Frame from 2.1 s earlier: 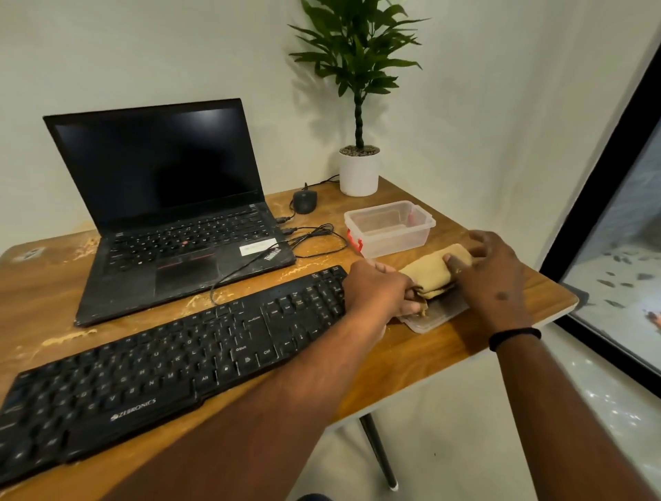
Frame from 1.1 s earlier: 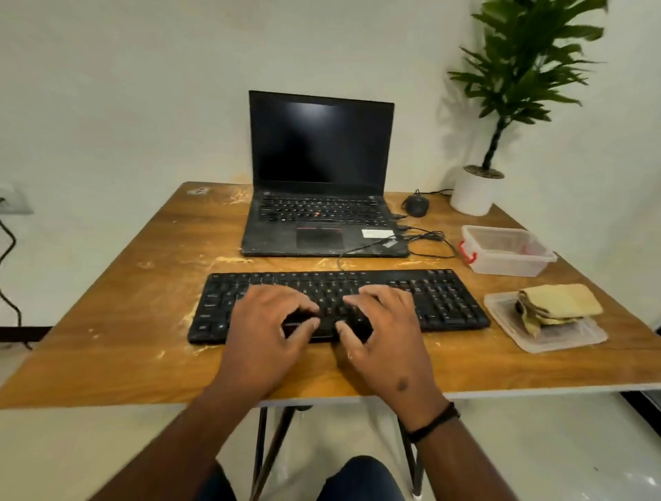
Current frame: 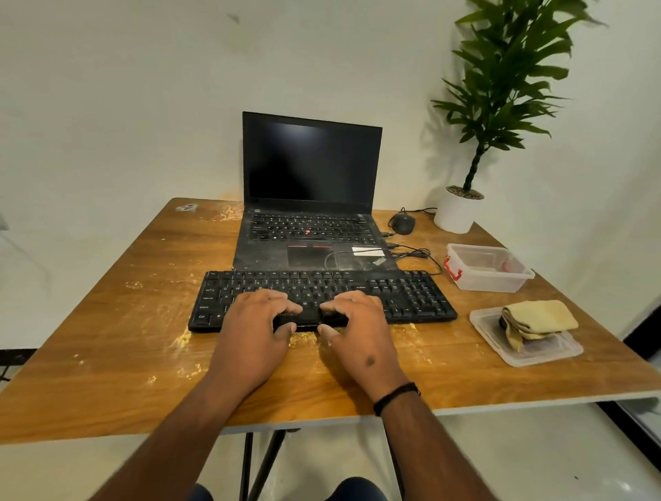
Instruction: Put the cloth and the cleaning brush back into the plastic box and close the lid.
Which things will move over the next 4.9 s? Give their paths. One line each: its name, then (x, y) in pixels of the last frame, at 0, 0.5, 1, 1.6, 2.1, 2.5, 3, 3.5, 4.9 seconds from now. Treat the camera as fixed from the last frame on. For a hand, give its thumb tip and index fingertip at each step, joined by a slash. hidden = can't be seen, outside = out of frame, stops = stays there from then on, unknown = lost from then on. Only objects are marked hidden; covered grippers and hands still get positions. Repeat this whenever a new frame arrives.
folded yellow cloth: (537, 320) (542, 318) (551, 320) (563, 294) (510, 241) (500, 264) (522, 264) stops
black cleaning brush: (504, 323) (504, 323) (504, 323) (504, 323) (504, 323) (504, 323) (504, 323) (523, 327) (487, 265)
black external keyboard: (320, 300) (301, 299) stops
left hand: (295, 322)/(299, 304) (424, 314)/(426, 297) (543, 311)/(509, 311) (532, 289)/(527, 281) (492, 243)/(494, 227) (477, 267)/(476, 259) (515, 264)/(511, 269) (537, 337)/(511, 311) (493, 268)/(477, 252)
right hand: (320, 322)/(321, 299) (544, 303)/(555, 294) (546, 320)/(572, 302) (546, 305)/(553, 291) (506, 243)/(520, 236) (499, 260)/(515, 250) (548, 246)/(542, 242) (544, 340)/(533, 303) (503, 267)/(495, 253)

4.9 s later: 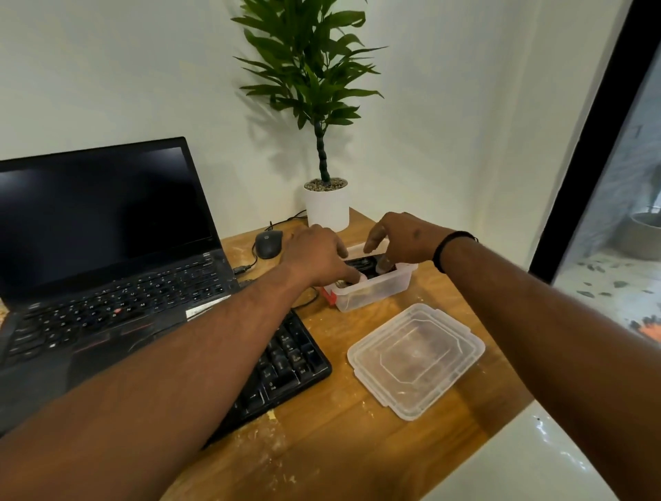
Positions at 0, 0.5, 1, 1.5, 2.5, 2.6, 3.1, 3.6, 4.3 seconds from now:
clear plastic lid: (415, 358) (414, 352) (410, 356) (389, 319) (358, 256) (358, 257) (362, 258) (354, 257) (353, 259)
left hand: (366, 273)/(346, 256) (383, 386)/(364, 397) (372, 380)/(372, 403) (346, 350)/(317, 334) (331, 270)/(315, 270) (333, 266)/(315, 268) (331, 271)/(319, 276) (314, 263)/(305, 268) (314, 273)/(311, 267)
right hand: (379, 265)/(366, 251) (428, 309)/(441, 305) (458, 326)/(452, 337) (460, 306)/(460, 297) (399, 239)/(400, 244) (401, 239)/(403, 244) (405, 245)/(407, 251) (398, 256)/(402, 255) (393, 254)/(391, 245)

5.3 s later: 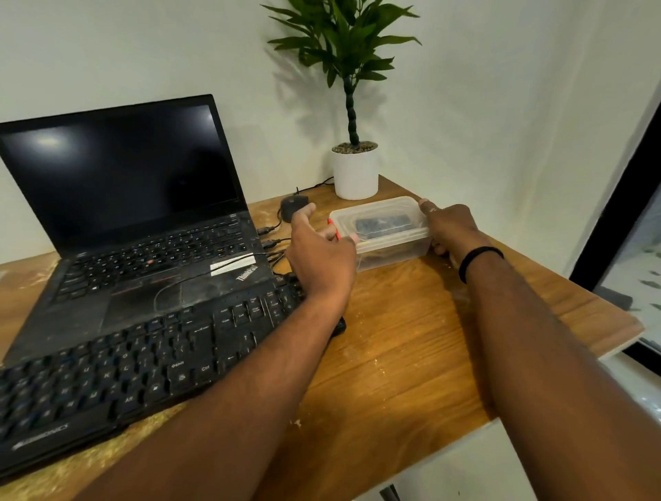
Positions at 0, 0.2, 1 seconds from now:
left hand: (352, 234)/(308, 205) (354, 232)/(346, 207) (371, 243)/(367, 228)
right hand: (425, 196)/(425, 220) (425, 196)/(429, 218) (423, 214)/(426, 224)

